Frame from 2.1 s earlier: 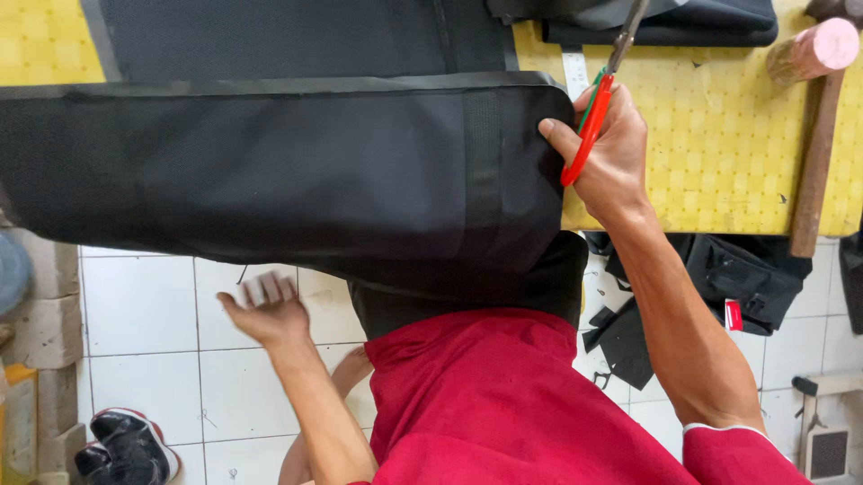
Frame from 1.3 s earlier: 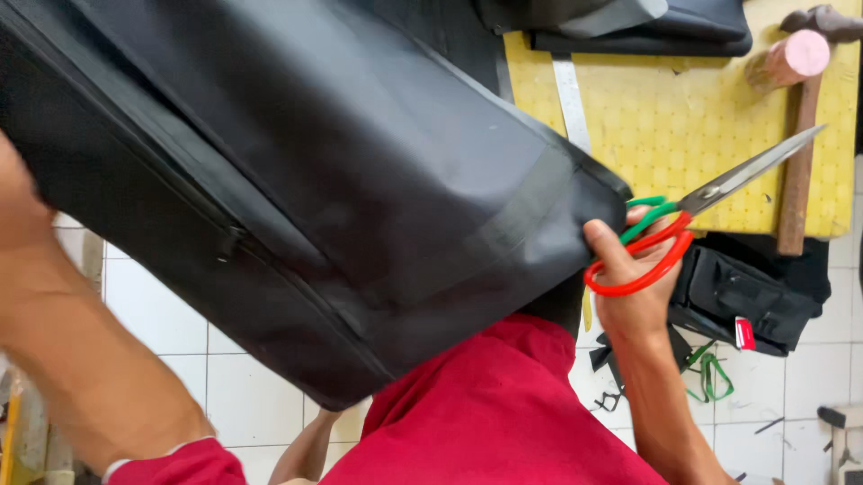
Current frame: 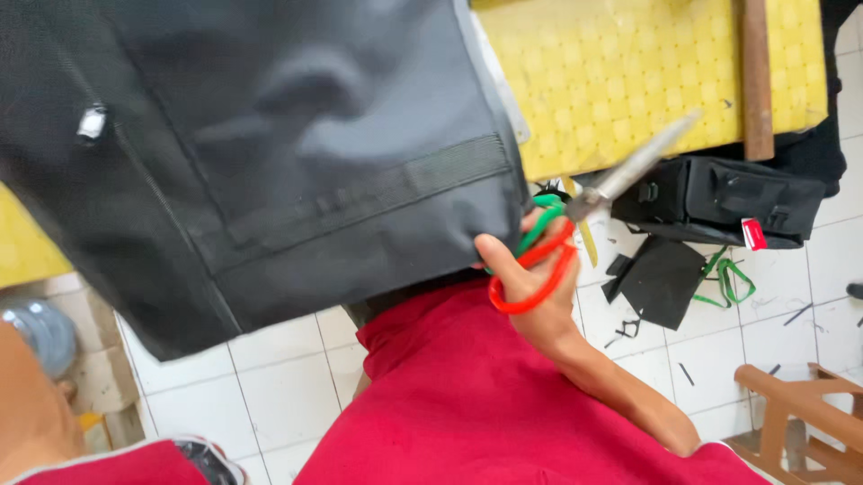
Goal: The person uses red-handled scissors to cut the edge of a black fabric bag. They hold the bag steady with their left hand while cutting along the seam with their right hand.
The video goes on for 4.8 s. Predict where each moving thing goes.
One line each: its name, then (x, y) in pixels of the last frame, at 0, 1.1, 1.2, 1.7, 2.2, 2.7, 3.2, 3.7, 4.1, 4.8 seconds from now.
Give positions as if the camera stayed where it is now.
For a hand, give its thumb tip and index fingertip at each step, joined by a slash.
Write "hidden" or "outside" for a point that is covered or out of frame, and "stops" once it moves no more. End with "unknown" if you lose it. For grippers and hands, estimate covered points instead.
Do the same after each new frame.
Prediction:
black fabric bag: (256, 148) (333, 197) (331, 199) (327, 205) (329, 207) (333, 211) (337, 216) (337, 218) (336, 221) (326, 214)
red-handled scissors: (577, 212) (527, 323) (522, 316) (514, 292) (512, 293) (511, 292) (511, 287) (509, 280) (508, 273) (507, 272)
left hand: (95, 361)/(153, 299) (483, 256)/(460, 231) (484, 254)/(460, 230) (487, 261)/(464, 237) (487, 261)/(463, 232) (486, 262)/(459, 232) (486, 263)/(461, 234) (487, 268)/(463, 240) (487, 273)/(466, 246) (485, 275)/(470, 249)
right hand: (488, 235)/(521, 226) (527, 363)/(509, 349) (520, 352)/(503, 340) (506, 323)/(495, 320) (506, 321)/(497, 324) (507, 315)/(496, 322) (503, 310)/(496, 318) (503, 302)/(494, 313) (504, 294)/(490, 308) (504, 292)/(491, 307)

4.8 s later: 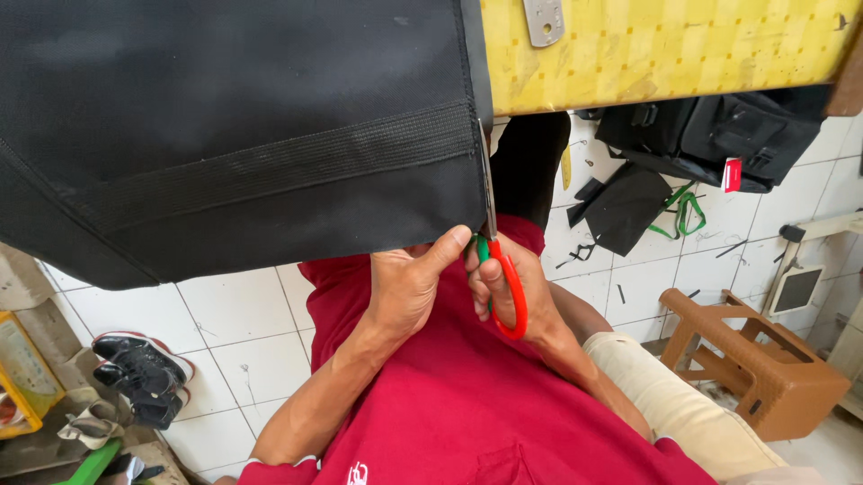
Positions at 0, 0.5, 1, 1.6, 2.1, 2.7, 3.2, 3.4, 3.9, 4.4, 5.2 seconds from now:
black fabric bag: (240, 128) (239, 137) (233, 141) (237, 150) (244, 158) (250, 168) (252, 166) (249, 170) stops
red-handled scissors: (492, 232) (491, 226) (490, 220) (492, 213) (490, 209) (489, 209) (489, 207) (488, 202) (492, 196) stops
left hand: (464, 232)/(448, 194) (461, 239)/(446, 212) (475, 237)/(465, 222) (481, 240)/(472, 230) (479, 247)/(474, 244) (465, 255)/(464, 252) (464, 258)/(463, 251) (467, 258)/(469, 252) (463, 266)/(465, 261) (458, 276)/(460, 273) (455, 282)/(457, 283)
right hand: (486, 263)/(465, 270) (486, 257)/(465, 264) (480, 249)/(462, 259) (481, 238)/(465, 258) (479, 237)/(463, 257) (477, 239)/(467, 258) (477, 235)/(471, 259) (478, 228)/(469, 253) (489, 217)/(478, 239) (479, 216)/(477, 238) (476, 220)/(470, 238)

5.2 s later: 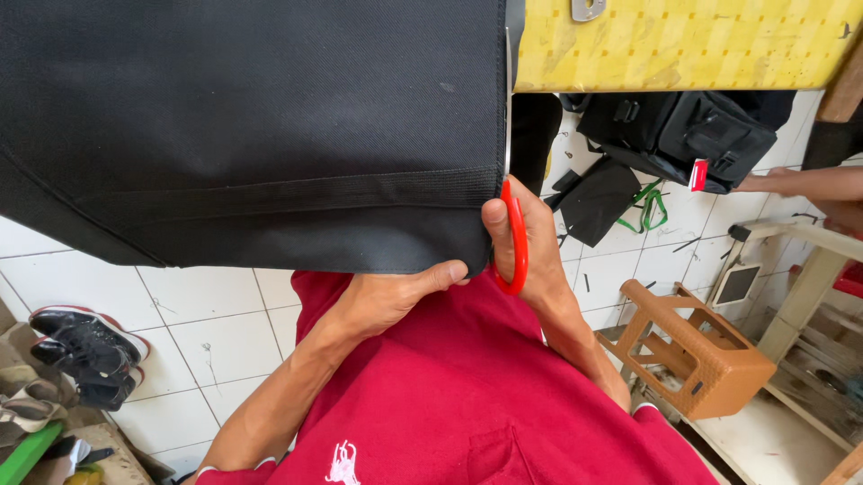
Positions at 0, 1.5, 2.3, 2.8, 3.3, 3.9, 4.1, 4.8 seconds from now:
black fabric bag: (256, 132) (241, 104) (262, 125) (266, 128) (264, 130) (265, 129) (265, 129) (247, 107)
left hand: (470, 262)/(468, 262) (474, 263)/(465, 272) (468, 277)/(466, 282) (470, 279)/(467, 284) stops
right hand: (494, 199)/(481, 217) (489, 177)/(470, 201) (490, 177)/(471, 201) (487, 183)/(472, 204) (487, 182)/(464, 204) (489, 188)/(478, 209) (491, 187)/(480, 212) (499, 183)/(483, 211)

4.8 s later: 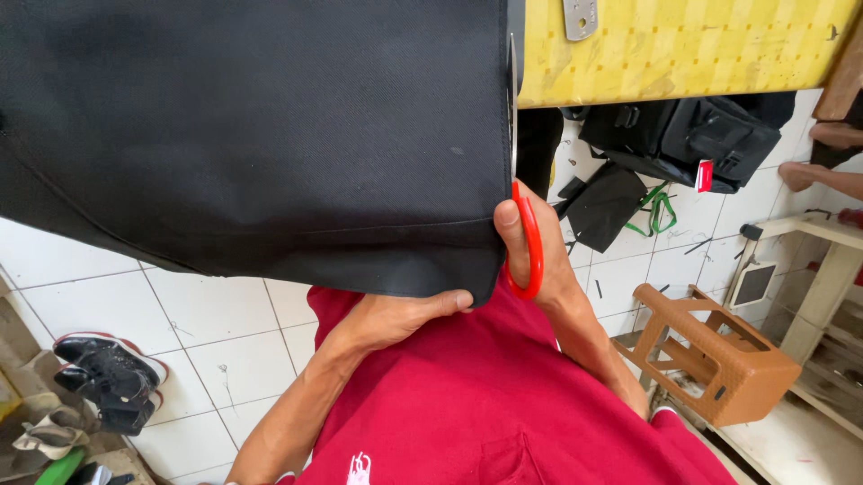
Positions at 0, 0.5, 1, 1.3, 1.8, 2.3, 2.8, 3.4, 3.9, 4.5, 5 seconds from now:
black fabric bag: (266, 141) (267, 138) (274, 144) (276, 146) (280, 148) stops
red-handled scissors: (515, 175) (512, 184) (515, 186) (516, 186) (516, 205) (512, 207) stops
left hand: (482, 295)/(479, 298) (474, 304)/(472, 304) (464, 319)/(463, 317) (460, 323)/(460, 321) (470, 315)/(468, 312) (474, 310)/(472, 309) (471, 308)/(469, 306) (459, 325)/(457, 321) (459, 325)/(458, 320) (468, 318)/(464, 314) (466, 317)/(462, 312)
right hand: (502, 199)/(488, 225) (498, 192)/(481, 224) (498, 206)/(476, 226) (492, 202)/(469, 202) (502, 231)/(484, 254) (498, 229)/(482, 256) (500, 225)/(490, 248) (510, 233)/(483, 264) (499, 231)/(482, 254) stops

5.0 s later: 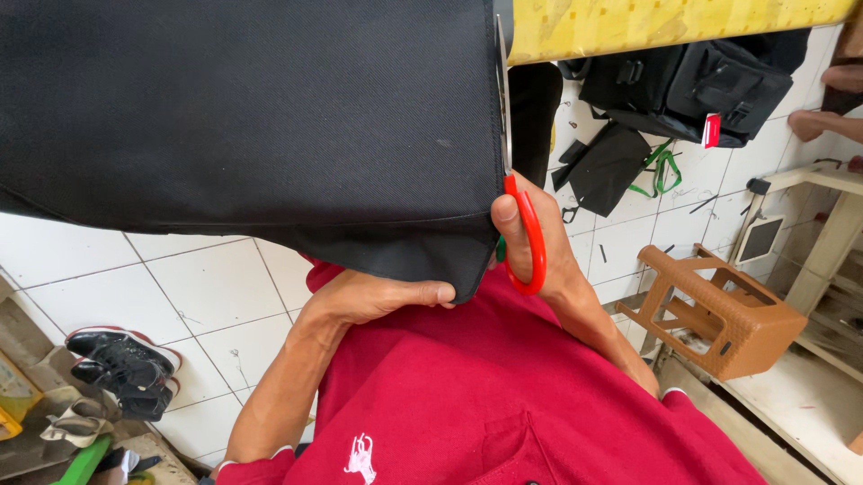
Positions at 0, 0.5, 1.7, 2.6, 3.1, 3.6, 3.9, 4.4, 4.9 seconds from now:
black fabric bag: (256, 127) (257, 126) (252, 121) (245, 116) (230, 93) (226, 83) (224, 72) outside outside
red-handled scissors: (508, 167) (508, 168) (507, 164) (505, 163) (505, 166) (503, 169) (502, 168) (487, 169) (491, 169)
left hand: (469, 291)/(464, 286) (479, 289)/(476, 279) (470, 289)/(467, 280) (465, 290)/(463, 281) (468, 283)/(463, 277) (472, 286)/(465, 283) (469, 287)/(460, 285) (467, 289)/(454, 286) (465, 286)/(450, 252)
right hand: (499, 199)/(485, 223) (492, 197)/(483, 222) (496, 194)/(483, 223) (496, 187)/(489, 212) (499, 185)/(484, 212) (492, 195)/(475, 216) (493, 195)/(474, 215) (479, 189)/(476, 213) (479, 192)/(479, 217)

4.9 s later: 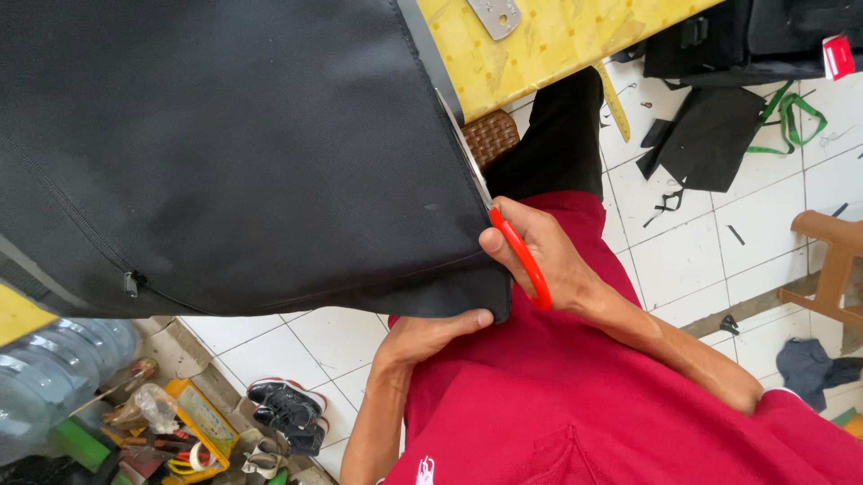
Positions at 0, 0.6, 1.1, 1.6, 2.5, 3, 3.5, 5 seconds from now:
black fabric bag: (236, 159) (247, 161) (235, 164) (239, 177) (245, 187) (249, 186) (252, 188) (243, 198)
red-handled scissors: (491, 205) (493, 195) (494, 207) (501, 223) (498, 222) (494, 216) (496, 219) (510, 230)
left hand: (493, 314)/(483, 282) (503, 416)/(454, 366) (456, 326)/(454, 302) (463, 339)/(454, 306) (458, 341)/(448, 312) (457, 335)/(450, 309) (448, 334)/(449, 313) (390, 350)/(400, 341)
right hand: (482, 229)/(494, 248) (476, 236)/(475, 228) (474, 249)/(498, 289) (505, 254)/(490, 263) (492, 253)/(510, 265) (487, 245)/(513, 259) (491, 251)/(516, 262) (520, 268)/(494, 271)

